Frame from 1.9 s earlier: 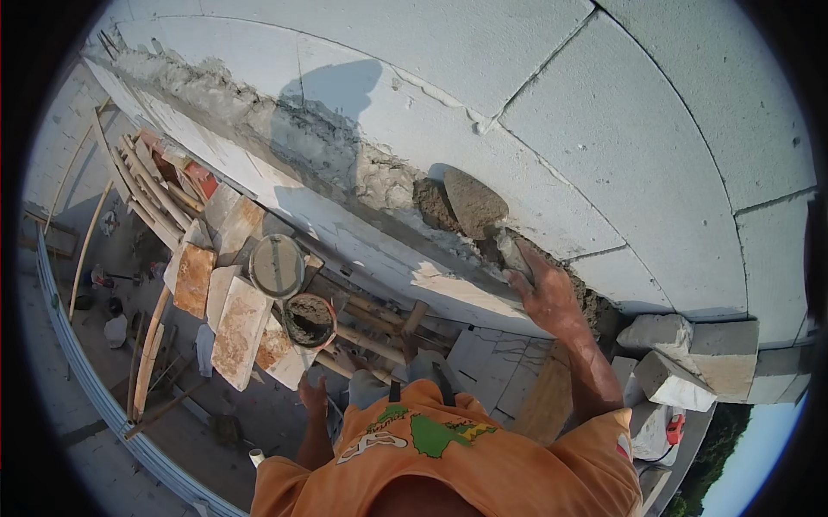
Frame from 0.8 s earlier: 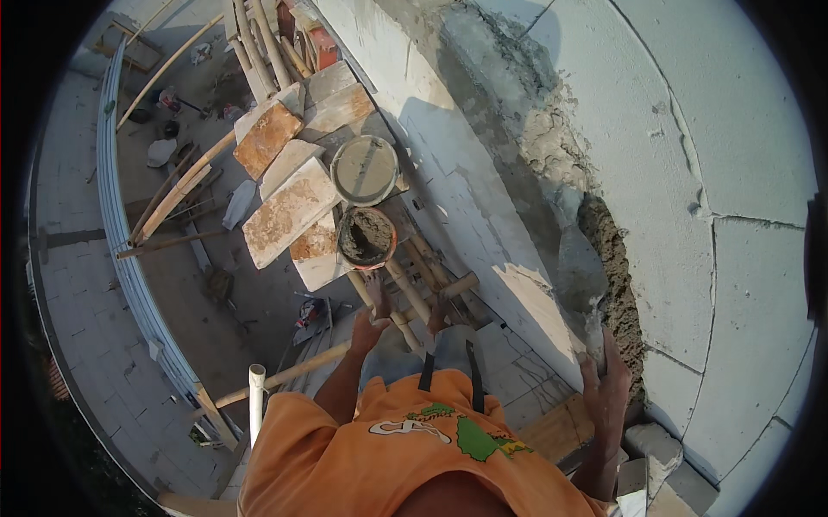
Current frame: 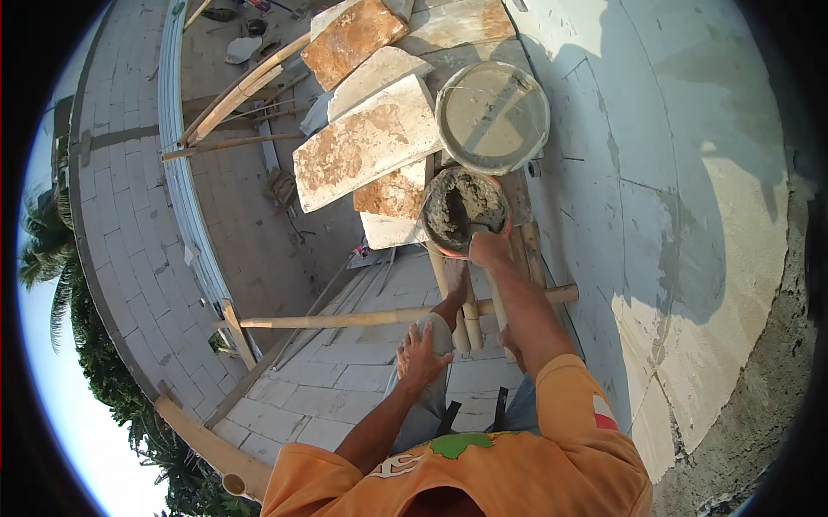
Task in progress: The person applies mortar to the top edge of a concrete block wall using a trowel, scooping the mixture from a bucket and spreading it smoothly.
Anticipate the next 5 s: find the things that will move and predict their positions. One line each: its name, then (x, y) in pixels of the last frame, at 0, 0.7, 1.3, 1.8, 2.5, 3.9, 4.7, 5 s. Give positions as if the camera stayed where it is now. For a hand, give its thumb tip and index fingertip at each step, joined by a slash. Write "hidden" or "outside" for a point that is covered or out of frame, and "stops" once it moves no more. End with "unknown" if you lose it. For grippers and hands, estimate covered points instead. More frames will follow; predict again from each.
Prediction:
metal masonry trowel: (466, 226) (453, 235) (452, 228) (472, 244) (468, 221) hidden hidden hidden
right hand: (476, 248)/(479, 248) (449, 260)/(455, 270) (446, 238)/(447, 242) (472, 272)/(483, 260) (470, 243)/(478, 228) unknown

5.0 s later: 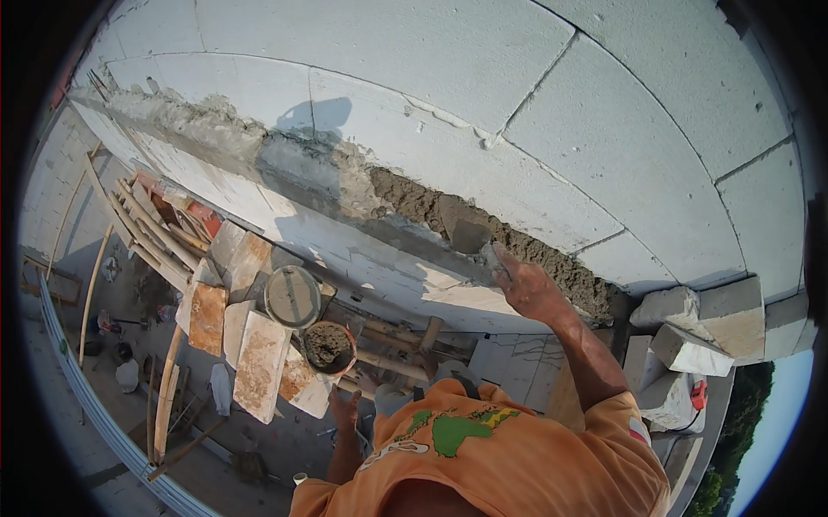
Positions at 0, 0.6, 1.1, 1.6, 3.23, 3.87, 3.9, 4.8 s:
metal masonry trowel: (475, 239) (499, 241) (546, 271) (372, 326) (342, 350) (343, 352) (344, 352) (356, 135)
left hand: (360, 392)/(333, 383) (350, 403)/(325, 392) (356, 398)/(329, 388) (402, 405)/(376, 398) (397, 404)/(372, 405) (393, 403)/(369, 404) (393, 403)/(370, 405) (364, 399)/(339, 397)
right hand: (498, 274)/(497, 242) (524, 279)/(525, 249) (568, 316)/(570, 293) (400, 328)/(399, 321) (349, 357)/(349, 350) (357, 353)/(351, 342) (359, 355)/(353, 344) (390, 189)/(373, 153)

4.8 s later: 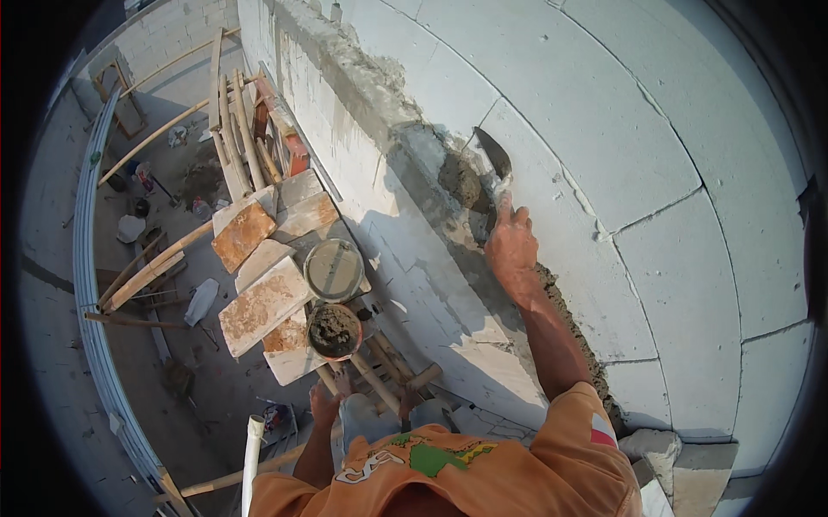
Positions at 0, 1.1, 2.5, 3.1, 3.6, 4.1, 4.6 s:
metal masonry trowel: (499, 172) (479, 208) (539, 293) (537, 274) (563, 341) (604, 429) (570, 425)
left hand: (343, 395)/(321, 379) (330, 408)/(309, 392) (308, 394)/(290, 375) (314, 384)/(297, 364) (315, 378)/(304, 352) (332, 364)/(323, 339) (336, 375)/(320, 354)
right hand: (500, 230)/(505, 194) (504, 247)/(506, 218) (547, 356)/(550, 323) (538, 307)/(546, 281) (558, 375)/(571, 353) (591, 458)/(604, 444) (572, 458)/(562, 451)

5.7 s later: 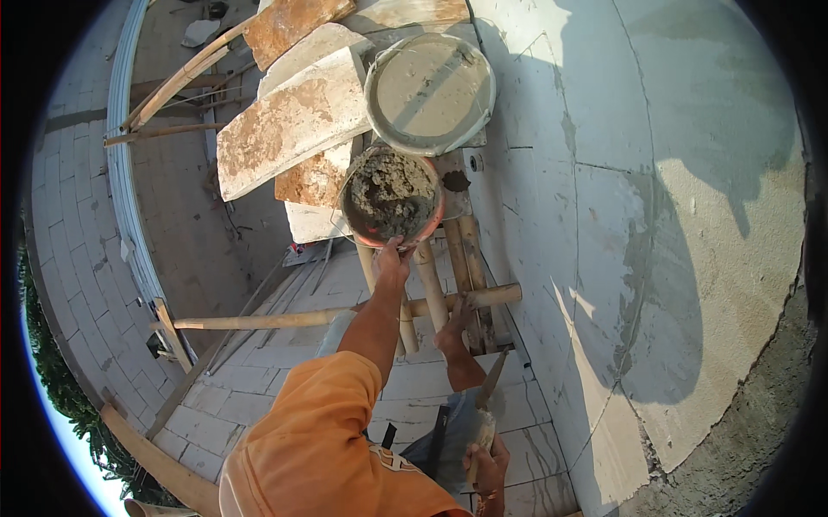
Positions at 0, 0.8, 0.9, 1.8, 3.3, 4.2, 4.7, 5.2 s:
metal masonry trowel: (486, 403) (507, 375) (518, 355) (408, 482) hidden hidden outside outside
red mortar bucket: (392, 196) (415, 298) (424, 326) (374, 516) (313, 442) outside outside outside
left hand: (400, 237)/(398, 235) (382, 327)/(377, 323) (384, 352)/(379, 347) outside/(305, 516) (272, 455)/(265, 450) outside outside outside
right hand: (476, 445)/(477, 433) (505, 422)/(523, 401) (519, 410)/(539, 383) outside/(477, 481) unknown

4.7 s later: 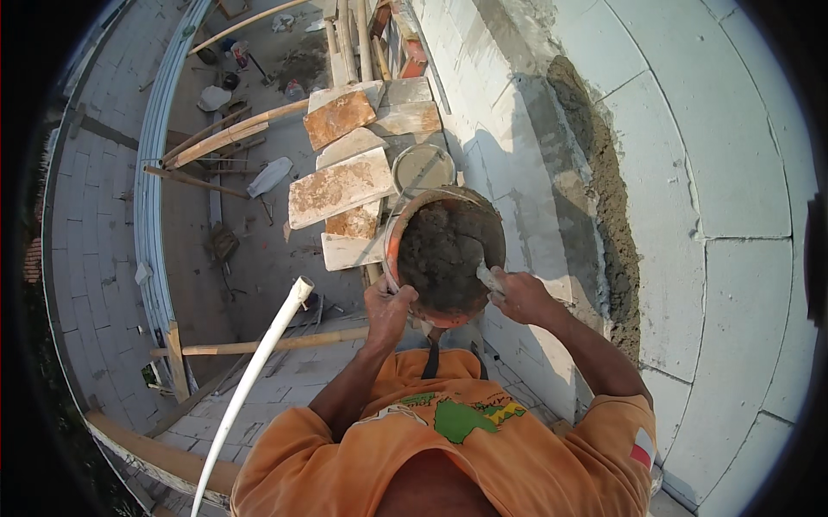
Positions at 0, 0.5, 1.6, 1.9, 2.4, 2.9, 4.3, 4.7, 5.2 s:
metal masonry trowel: (479, 265) (436, 276) (586, 110) (565, 51) (571, 72) (562, 60) (509, 246) (460, 236) (481, 259)
red mortar bucket: (445, 256) (437, 253) (421, 248) (411, 254) (393, 250) (400, 253) (424, 246) (450, 253) (456, 248)
left hand: (411, 288)/(408, 290) (407, 288)/(405, 287) (386, 281)/(384, 281) (381, 288)/(378, 287) (366, 288)/(363, 283) (367, 288)/(365, 283) (388, 277)/(386, 278) (409, 279)/(408, 279) (415, 275)/(413, 275)
right hand: (496, 298)/(498, 280) (448, 303)/(449, 286) (596, 144)/(589, 137) (572, 78)/(580, 73) (587, 111)/(589, 84) (588, 121)/(585, 93) (539, 301)/(544, 268) (495, 275)/(482, 245) (506, 310)/(510, 274)

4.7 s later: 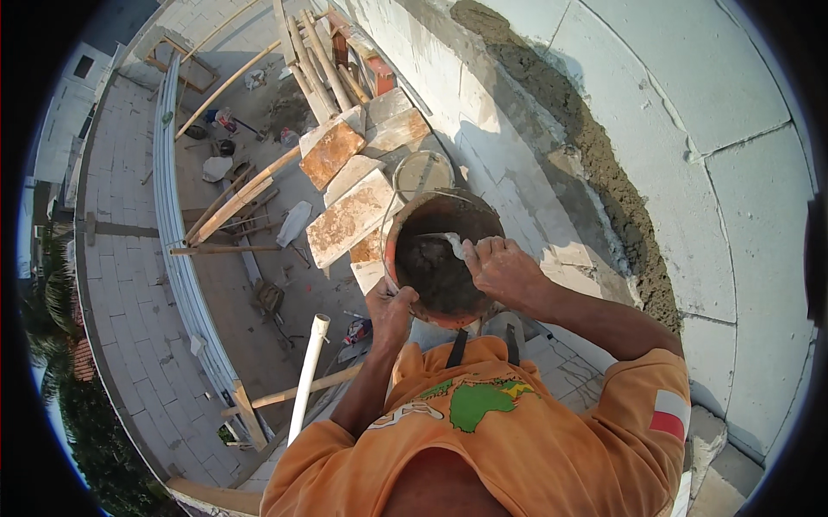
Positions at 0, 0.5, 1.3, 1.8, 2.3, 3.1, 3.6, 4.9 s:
metal masonry trowel: (448, 239) (477, 254) (449, 269) (574, 213) (662, 209) (632, 232) (658, 210) (630, 221)
left hand: (413, 292)/(412, 293) (418, 288)/(415, 288) (413, 287)/(412, 286) (409, 282)/(407, 280) (404, 284)/(399, 281) (401, 288)/(398, 286) (398, 293)/(395, 293) (430, 290)/(429, 290)
right hand: (494, 266)/(471, 240) (516, 296)/(512, 260) (476, 298)/(471, 279) (593, 272)/(591, 243) (652, 281)/(674, 246) (627, 294)/(643, 261) (668, 279)/(668, 231) (615, 277)/(616, 255)

